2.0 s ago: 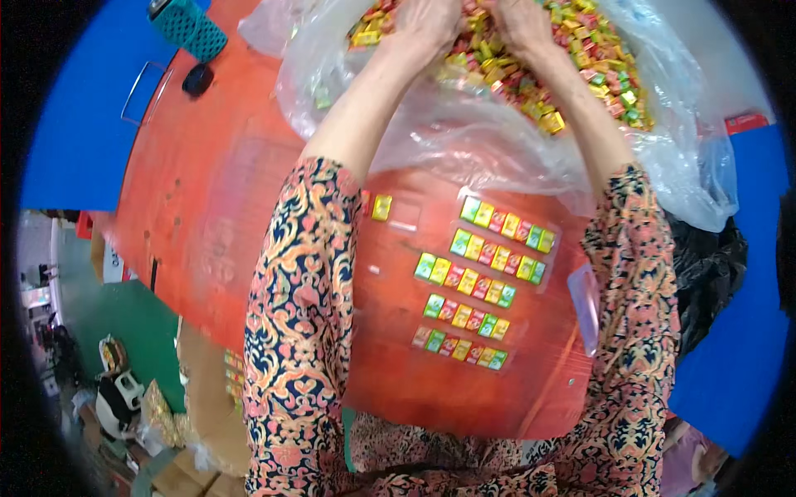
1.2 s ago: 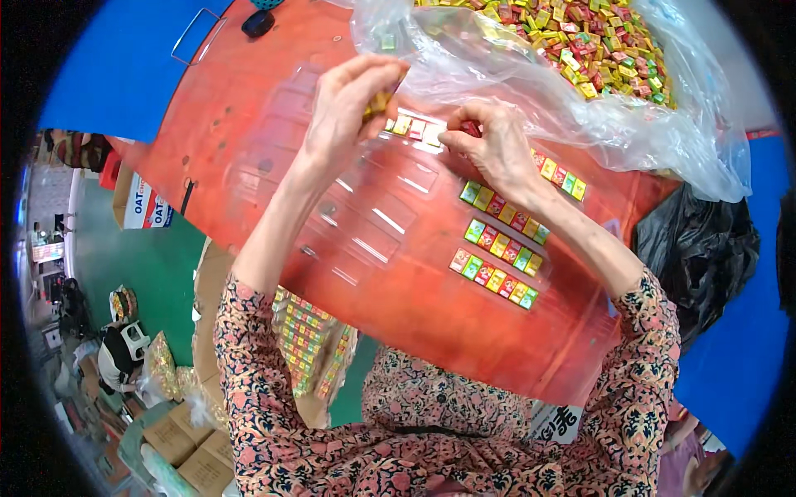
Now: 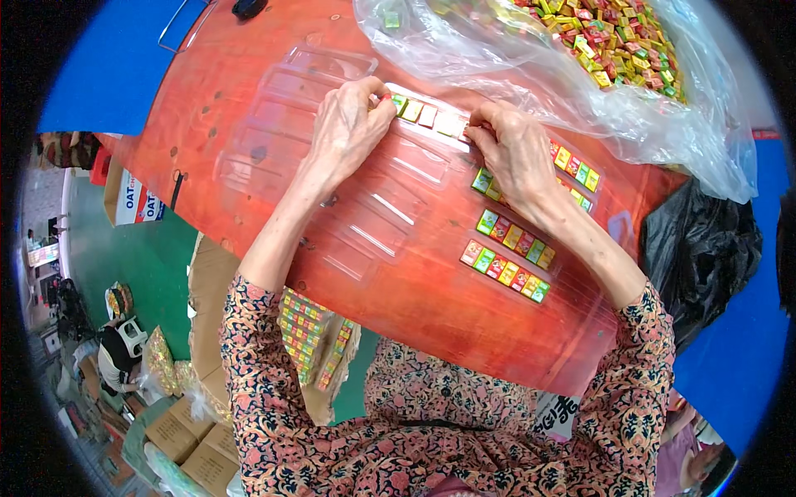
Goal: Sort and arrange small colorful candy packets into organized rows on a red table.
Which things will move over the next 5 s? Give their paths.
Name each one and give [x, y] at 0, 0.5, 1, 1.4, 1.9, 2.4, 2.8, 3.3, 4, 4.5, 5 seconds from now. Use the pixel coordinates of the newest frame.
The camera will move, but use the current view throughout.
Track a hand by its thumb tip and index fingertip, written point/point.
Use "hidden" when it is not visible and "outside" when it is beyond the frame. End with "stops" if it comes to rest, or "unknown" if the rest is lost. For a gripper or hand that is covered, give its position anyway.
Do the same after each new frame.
handful of red and yellow candy packets: hidden hidden hidden [376, 115] [418, 133] [387, 128] [390, 124] [393, 122] [380, 187] [372, 242] [333, 239]
red candy packet: hidden hidden [501, 115] hidden hidden hidden hidden hidden [463, 121] stops
yellow candy packet: hidden hidden hidden hidden hidden [493, 133] [485, 134] [476, 135] [477, 128] stops
yellow candy packet: hidden hidden hidden hidden hidden hidden hidden hidden hidden [412, 99] [392, 88]
pink candy packet: hidden hidden hidden hidden [396, 150] [371, 147] [375, 141] [377, 137] [367, 207] [361, 266] [323, 261]
left hand: [385, 100]/[382, 97] [389, 101]/[382, 99] [401, 104]/[397, 91] [400, 80]/[408, 88] [402, 87]/[453, 102] [383, 93]/[408, 98] [387, 91]/[408, 93] [371, 79]/[416, 85] [357, 166]/[423, 165] [361, 205]/[390, 199] [322, 204]/[350, 195]
right hand: [477, 131]/[481, 125] [483, 112]/[482, 112] [492, 119]/[485, 117] [495, 111]/[489, 119] [481, 95]/[464, 89] [499, 122]/[494, 92] [484, 130]/[482, 114] [483, 126]/[484, 120] [418, 242]/[404, 223] [426, 98]/[417, 76] [406, 81]/[393, 77]

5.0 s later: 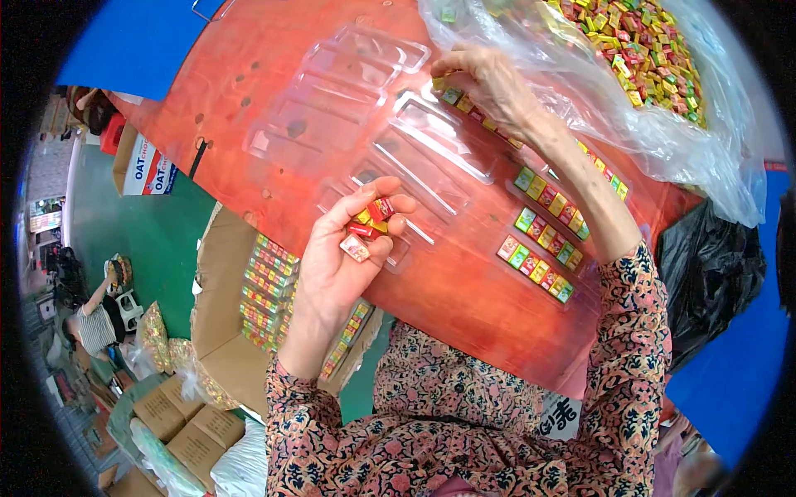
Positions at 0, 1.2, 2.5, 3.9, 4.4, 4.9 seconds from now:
handful of red and yellow candy packets: [367, 226] [365, 207] [388, 186] hidden hidden hidden
yellow candy packet: hidden [370, 180] [418, 154] [457, 156] stops
pink candy packet: [354, 248] [354, 231] [378, 199] hidden hidden hidden
left hand: [360, 189]/[389, 183] [336, 176]/[381, 156] [405, 144]/[413, 134] [413, 131]/[406, 119] [442, 119]/[437, 119] [429, 135]/[426, 128]
right hand: [450, 78]/[438, 72] [400, 182]/[387, 161] [424, 164]/[412, 138] [470, 144]/[468, 129] [456, 122]/[452, 104] [480, 157]/[490, 145]

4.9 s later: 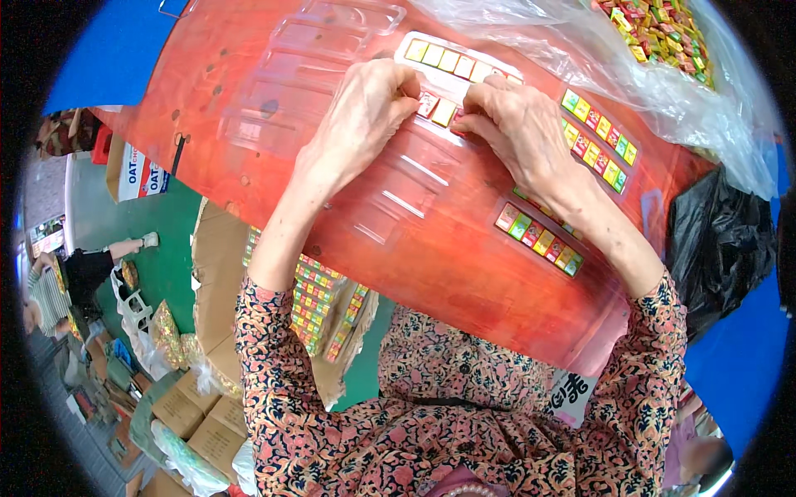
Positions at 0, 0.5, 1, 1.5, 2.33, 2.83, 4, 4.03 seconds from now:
pink candy packet: hidden [373, 101] [480, 110] [471, 127] [471, 133] [467, 132] [484, 133] [484, 133]
yellow candy packet: hidden [382, 75] [366, 69] [397, 90] [411, 96] [413, 97] hidden hidden
left hand: [408, 100]/[406, 93] [378, 43]/[407, 60] [386, 68]/[394, 53] [405, 98]/[402, 77] [404, 87]/[398, 85] [405, 90]/[401, 87] outside outside
right hand: [467, 119]/[478, 106] [414, 106]/[409, 62] [483, 112]/[495, 86] [486, 136]/[493, 113] [487, 135]/[488, 120] [484, 137]/[486, 123] outside outside

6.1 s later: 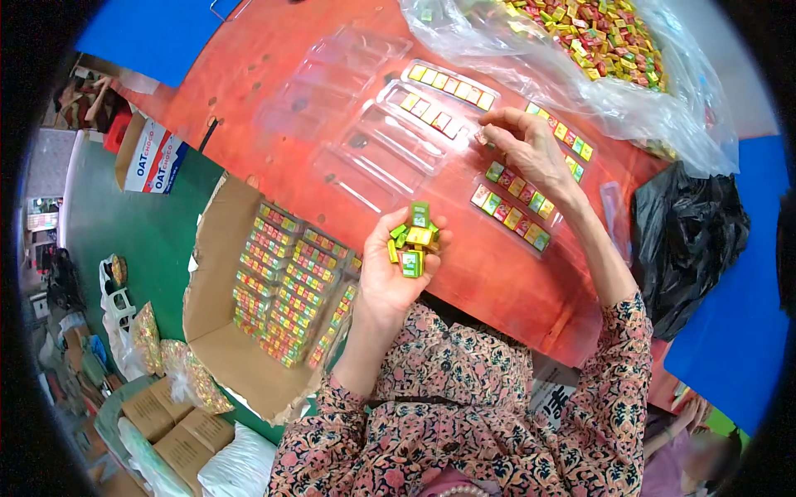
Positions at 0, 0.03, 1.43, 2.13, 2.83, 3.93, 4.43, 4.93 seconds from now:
handful of green and yellow candy packets: [413, 241] [414, 241] [440, 240] [420, 218] [390, 207] [378, 202] [380, 196] [372, 197]
green candy packet: [420, 214] [423, 214] [476, 141] hidden hidden [483, 137] stops
left hand: [397, 209]/[423, 210] [400, 211]/[427, 210] [429, 205]/[452, 205] [398, 188]/[435, 174] [365, 183]/[399, 164] [354, 185]/[385, 158] [353, 179]/[385, 151] [345, 179]/[374, 151]
right hand: [486, 128]/[479, 124] [486, 129]/[479, 124] [481, 127]/[491, 128] [477, 118]/[470, 110] [418, 94]/[417, 91] [476, 98]/[475, 93] [419, 109]/[425, 103] [417, 106]/[422, 94]

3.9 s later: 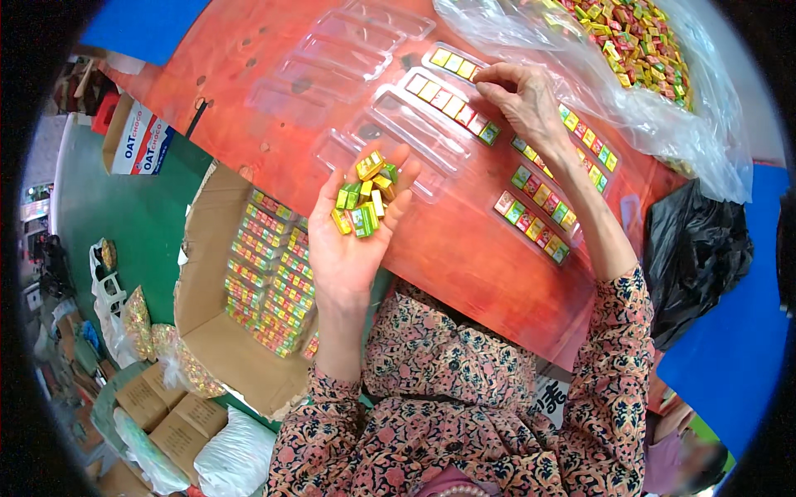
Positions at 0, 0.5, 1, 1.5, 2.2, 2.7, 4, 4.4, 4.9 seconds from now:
handful of green and yellow candy packets: [364, 195] [367, 189] [357, 189] [357, 182] [361, 175] [363, 197] [340, 194] stops
left hand: [336, 175]/[374, 145] [336, 168]/[375, 136] [325, 167]/[362, 136] [327, 162]/[361, 132] [330, 153]/[366, 125] [330, 158]/[356, 140] [308, 172]/[343, 144] [309, 173]/[341, 145] [315, 170]/[350, 141]
right hand: [482, 83]/[479, 76] [414, 88]/[421, 81] [412, 84]/[419, 71] [407, 81]/[413, 65] [406, 72]/[408, 59] [357, 173]/[348, 158] [408, 75]/[419, 77] [410, 81]/[412, 73] [415, 82]/[422, 79]

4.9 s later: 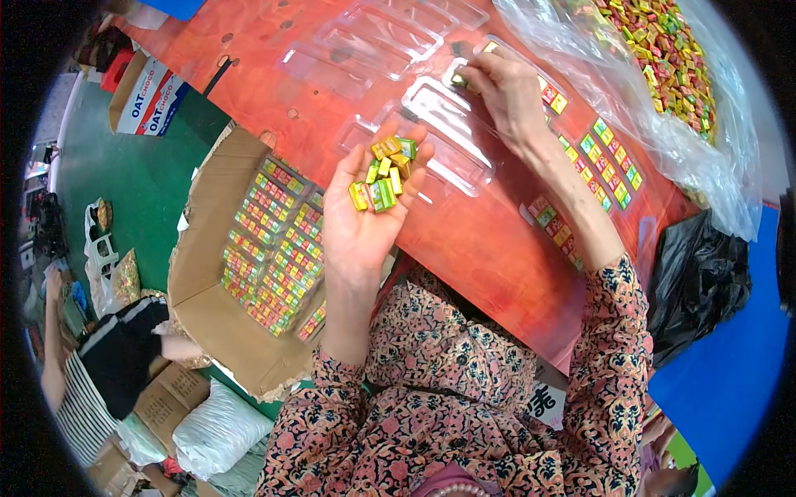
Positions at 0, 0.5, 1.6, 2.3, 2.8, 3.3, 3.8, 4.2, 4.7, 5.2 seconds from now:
handful of green and yellow candy packets: [383, 175] [384, 175] [387, 186] [435, 114] [445, 98] [462, 81] [387, 120] [411, 119] [440, 119] [424, 112]
red candy packet: hidden hidden hidden hidden hidden hidden [678, 64] [503, 83] [475, 81] [437, 74]
left hand: [354, 147]/[394, 122] [354, 148]/[395, 125] [364, 145]/[401, 127] [451, 123]/[435, 112] [470, 108]/[454, 100] [505, 90]/[493, 95] [394, 84]/[408, 92] [448, 120]/[432, 108] [444, 74]/[455, 89] [416, 80]/[431, 74]
right hand: [466, 73]/[472, 71] [457, 115]/[463, 102] [424, 193]/[417, 164] [464, 145]/[476, 125] [689, 77]/[670, 65] [635, 55]/[640, 47] [672, 63]/[673, 55] [495, 95]/[486, 80] [470, 96]/[460, 81] [450, 68]/[441, 66]

